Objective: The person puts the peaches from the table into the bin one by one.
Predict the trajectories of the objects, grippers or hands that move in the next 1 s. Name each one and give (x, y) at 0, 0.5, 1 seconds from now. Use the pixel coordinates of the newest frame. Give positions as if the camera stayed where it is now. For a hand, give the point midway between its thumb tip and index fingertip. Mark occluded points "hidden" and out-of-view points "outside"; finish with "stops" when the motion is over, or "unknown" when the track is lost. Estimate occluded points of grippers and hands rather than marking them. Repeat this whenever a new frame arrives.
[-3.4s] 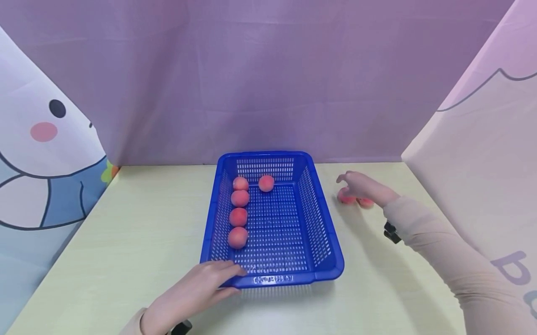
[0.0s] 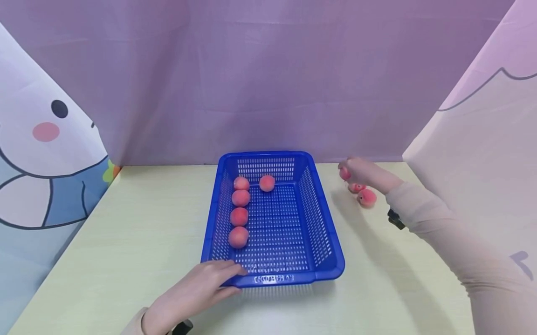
pink peach: (346, 173) (341, 163) (334, 155)
right hand: (344, 177) (340, 166) (333, 162)

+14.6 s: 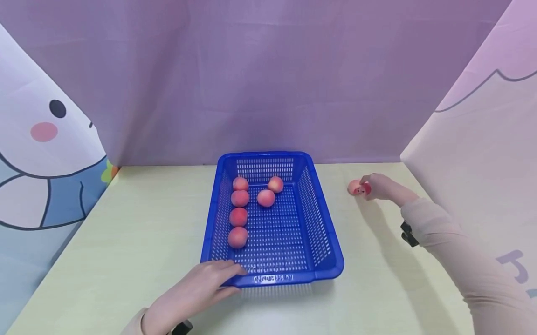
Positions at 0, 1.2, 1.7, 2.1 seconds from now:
pink peach: (367, 189) (355, 171) (345, 164) (337, 161)
right hand: (363, 191) (351, 171) (342, 168) (335, 165)

